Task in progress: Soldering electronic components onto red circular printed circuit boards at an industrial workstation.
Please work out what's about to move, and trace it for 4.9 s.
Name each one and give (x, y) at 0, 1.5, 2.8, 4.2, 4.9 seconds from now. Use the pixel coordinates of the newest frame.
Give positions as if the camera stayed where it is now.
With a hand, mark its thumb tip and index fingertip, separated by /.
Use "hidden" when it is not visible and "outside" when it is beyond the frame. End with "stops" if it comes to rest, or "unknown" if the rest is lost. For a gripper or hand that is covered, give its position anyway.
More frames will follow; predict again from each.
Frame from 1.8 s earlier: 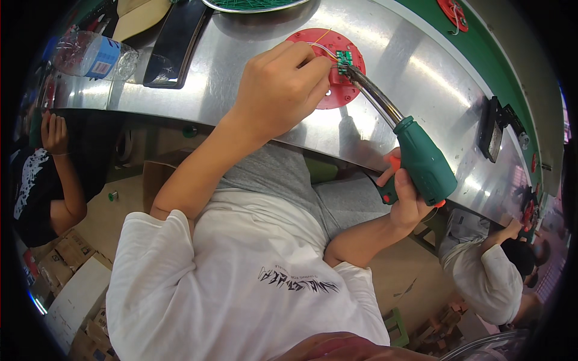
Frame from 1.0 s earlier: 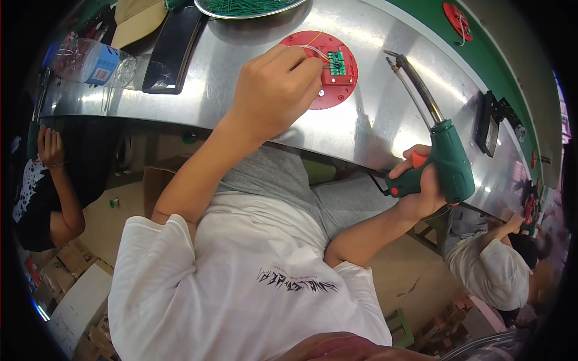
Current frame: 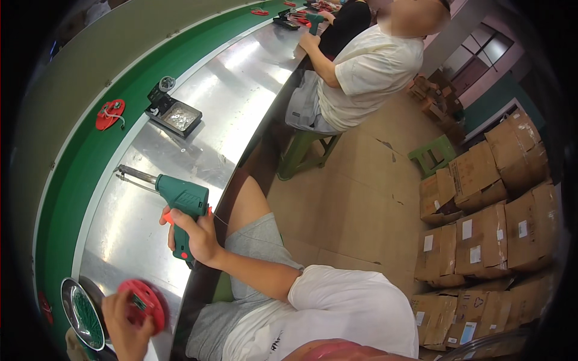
green soldering gun: (184, 196) hidden (185, 219) (178, 219) (182, 215)
red round plate with circuit board: (142, 307) (57, 238) stops
left hand: (139, 317)/(123, 289) (134, 269)/(126, 266) (131, 263)/(123, 262) (126, 308)/(112, 296) (131, 305)/(115, 295)
right hand: (175, 209)/(166, 211) (176, 190)/(170, 189) (193, 184)/(178, 187) (171, 242)/(162, 231) (182, 235)/(165, 227)

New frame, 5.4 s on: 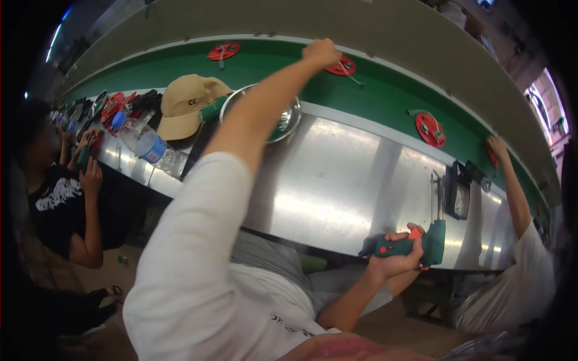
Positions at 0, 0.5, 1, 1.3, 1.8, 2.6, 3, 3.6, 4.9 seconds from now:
green soldering gun: (433, 243) (438, 241) (438, 244) (437, 241) (437, 239) (410, 236) (372, 247) (369, 240) (373, 246)
red round plate with circuit board: (340, 65) (356, 80) (290, 185) stops
short green wire: hidden hidden hidden hidden (256, 100) (265, 118) (290, 178) stops
left hand: (339, 57)/(329, 53) (354, 76)/(346, 68) (282, 161)/(292, 153) (262, 116)/(262, 114) (257, 102)/(257, 98) (264, 127)/(266, 123) (284, 181)/(285, 176) (289, 182)/(287, 181) (284, 184)/(284, 180)
right hand: (420, 239)/(414, 224) (426, 239)/(420, 223) (424, 240)/(416, 224) (424, 238)/(414, 221) (422, 239)/(413, 222) (387, 242)/(396, 216) (346, 258)/(355, 234) (347, 255)/(352, 231) (350, 257)/(359, 230)

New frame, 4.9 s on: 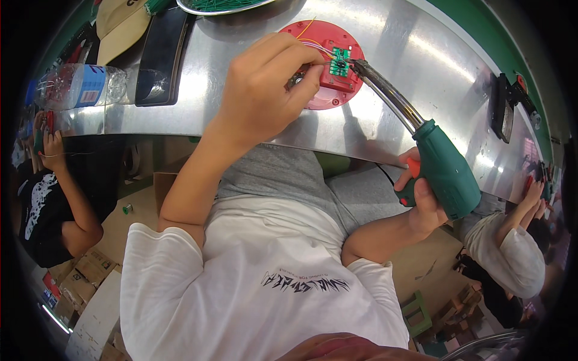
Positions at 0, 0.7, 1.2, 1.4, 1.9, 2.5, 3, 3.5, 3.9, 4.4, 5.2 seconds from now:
green soldering gun: (447, 171) (440, 167) (449, 161) (456, 166) (456, 163) (464, 160) (487, 176) (469, 174) (471, 165) (473, 150) (480, 154)
red round plate with circuit board: (320, 65) (320, 65) (320, 65) (320, 65) (320, 65) (320, 65) (348, 65) outside stops
red round plate with circuit board: hidden hidden hidden hidden hidden hidden hidden hidden outside (404, 63) (384, 98)
left hand: (315, 69)/(317, 62) (315, 71)/(321, 62) (316, 73)/(322, 63) (317, 72)/(323, 62) (317, 73)/(324, 63) (290, 44)/(294, 37) (317, 77)/(335, 37) outside outside (352, 24)/(380, 15) (330, 36)/(351, 30)
right hand: (419, 183)/(426, 142) (410, 182)/(416, 142) (425, 179)/(424, 141) (433, 180)/(435, 137) (434, 176)/(437, 135) (443, 168)/(447, 132) (479, 174)/(469, 147) (464, 167)/(455, 146) (469, 159)/(465, 141) (472, 144)/(464, 129) (477, 145)/(467, 134)

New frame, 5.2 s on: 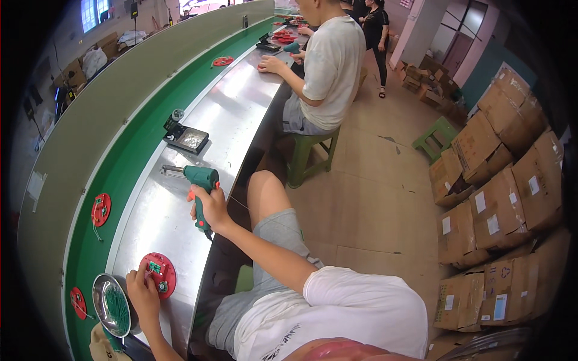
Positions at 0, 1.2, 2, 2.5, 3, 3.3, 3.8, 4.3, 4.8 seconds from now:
green soldering gun: (202, 178) (209, 168) (205, 194) (205, 226) (204, 224) (204, 217) (205, 221) (206, 225) (208, 206)
short green wire: hidden (111, 306) (122, 286) (158, 269) stops
left hand: (146, 277)/(143, 265) (110, 308)/(107, 307) (125, 292)/(122, 288) (162, 275)/(160, 275) stops
right hand: (194, 186)/(191, 192) (209, 177)/(199, 188) (205, 212)/(193, 202) (212, 244)/(197, 236) (212, 242)/(198, 234) (209, 236)/(195, 223) (211, 240)/(199, 232) (212, 243)/(199, 235) (211, 224)/(199, 212)

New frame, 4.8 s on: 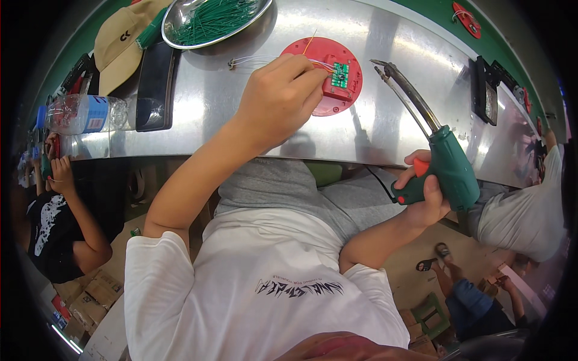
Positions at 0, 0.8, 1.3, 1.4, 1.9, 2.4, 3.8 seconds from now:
green soldering gun: (453, 169) (472, 163) (467, 167) (467, 166) (469, 165) (473, 164) (474, 161)
red round plate with circuit board: (322, 77) (362, 73) outside stops
red round plate with circuit board: outside outside outside outside (401, 17) (293, 85) (293, 85)
left hand: (318, 82)/(324, 74) (320, 84)/(341, 41) outside outside (382, 4)/outside (223, 10)/outside outside
right hand: (433, 177)/(436, 141) (462, 161)/(447, 139) (460, 164)/(448, 143) (460, 162)/(448, 141) (458, 160)/(449, 143) (465, 158)/(451, 137) (464, 156)/(452, 136)

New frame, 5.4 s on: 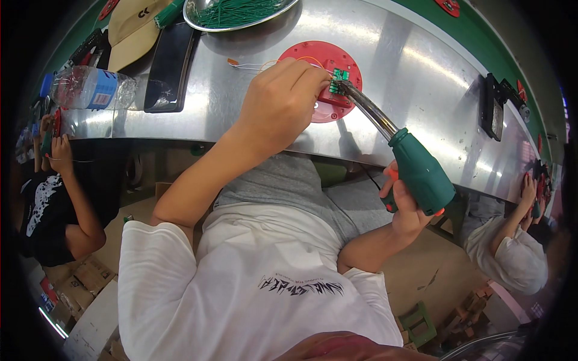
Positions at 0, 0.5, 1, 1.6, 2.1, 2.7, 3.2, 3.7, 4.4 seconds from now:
green soldering gun: (422, 172) (432, 160) (440, 170) (424, 175) (442, 180) (456, 171) (471, 182) (470, 181) (477, 179)
red round plate with circuit board: (320, 81) (320, 81) (320, 81) (320, 81) (320, 81) (320, 81) outside outside outside
red round plate with circuit board: outside outside outside outside outside outside outside (466, 18) (375, 76)
left hand: (319, 88)/(322, 82) (320, 87)/(323, 78) (318, 87)/(323, 80) (316, 88)/(321, 82) (316, 89)/(322, 82) (315, 89)/(322, 78) (345, 0)/outside (435, 1)/outside (314, 64)/(352, 61)
right hand: (398, 183)/(404, 154) (415, 174)/(409, 148) (418, 180)/(422, 145) (398, 187)/(407, 153) (416, 187)/(420, 153) (437, 175)/(439, 144) (463, 178)/(455, 157) (462, 172)/(457, 156) (471, 173)/(460, 152)

